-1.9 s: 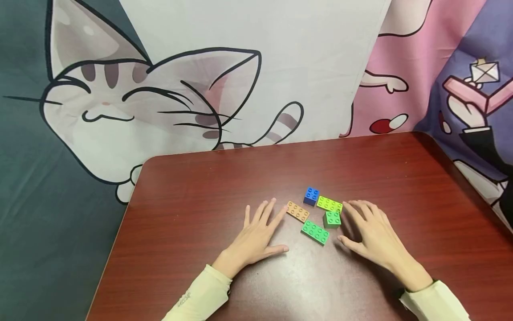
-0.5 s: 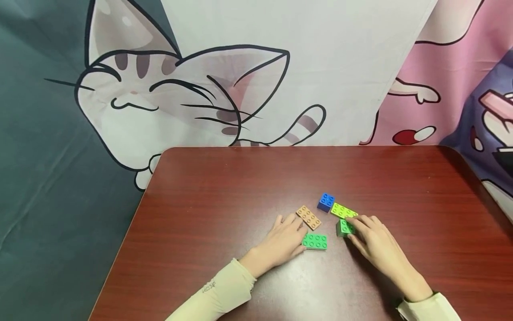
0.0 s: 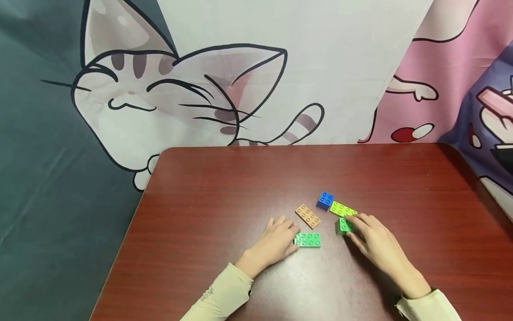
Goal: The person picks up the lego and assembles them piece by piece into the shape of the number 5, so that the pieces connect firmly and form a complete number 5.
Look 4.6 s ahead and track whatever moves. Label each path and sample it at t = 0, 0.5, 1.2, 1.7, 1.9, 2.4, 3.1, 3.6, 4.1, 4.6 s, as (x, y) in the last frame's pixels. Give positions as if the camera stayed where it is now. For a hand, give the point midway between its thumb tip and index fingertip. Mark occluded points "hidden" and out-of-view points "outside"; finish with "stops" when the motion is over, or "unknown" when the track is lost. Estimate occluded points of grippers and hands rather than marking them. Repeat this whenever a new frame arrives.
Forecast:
small green square lego brick: (343, 226) (342, 226) (341, 225) (337, 221) (330, 219) (322, 217) (315, 216) stops
left hand: (299, 243) (300, 242) (301, 213) (302, 215) (301, 220) (301, 220) (301, 221) (307, 216) (311, 220) (309, 220)
right hand: (348, 227) (348, 229) (346, 227) (341, 222) (335, 220) (324, 217) (315, 216) stops

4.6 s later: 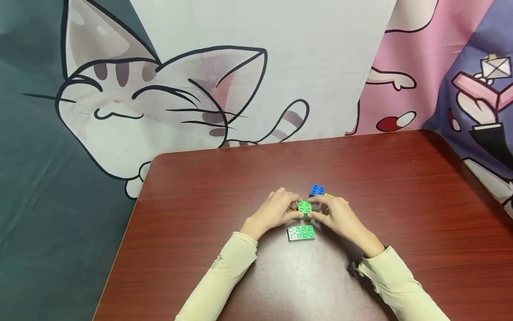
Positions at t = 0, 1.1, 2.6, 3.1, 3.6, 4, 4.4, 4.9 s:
long green lego brick: (301, 233) (301, 233) (300, 233) (302, 231) (298, 209) stops
left hand: (300, 214) (304, 213) (293, 235) (295, 233) (291, 209) stops

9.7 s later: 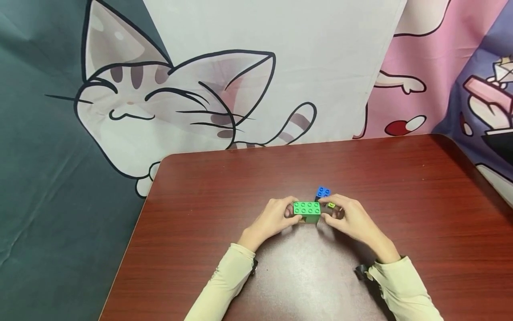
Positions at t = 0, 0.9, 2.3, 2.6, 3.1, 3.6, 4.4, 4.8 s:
blue square lego brick: (322, 193) (322, 194) (315, 193) (307, 197) (302, 199) (302, 201) stops
left hand: (301, 212) (300, 213) (298, 203) (295, 202) (291, 197) (295, 199) (296, 204) (298, 204)
right hand: (323, 209) (326, 197) (319, 196) (313, 197) (309, 201) (308, 202) stops

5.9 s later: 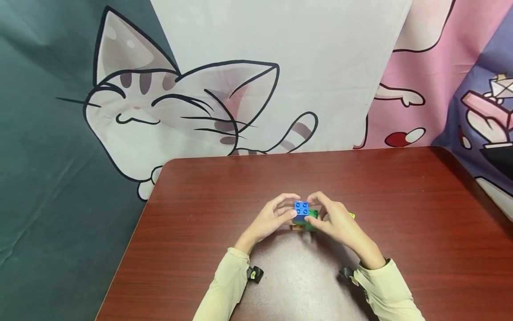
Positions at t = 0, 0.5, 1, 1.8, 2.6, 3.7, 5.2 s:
lime flat lego plate: (352, 215) (352, 215) (352, 215) (352, 215) (352, 215) (352, 215) (341, 212)
right hand: (307, 212) (306, 212) (306, 212) (305, 212) (306, 212) (315, 208) (346, 217)

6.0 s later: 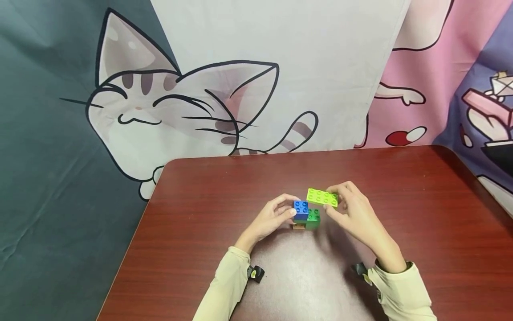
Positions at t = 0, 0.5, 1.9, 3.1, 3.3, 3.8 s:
lime flat lego plate: (322, 198) (310, 204) stops
right hand: (327, 201) (314, 209) stops

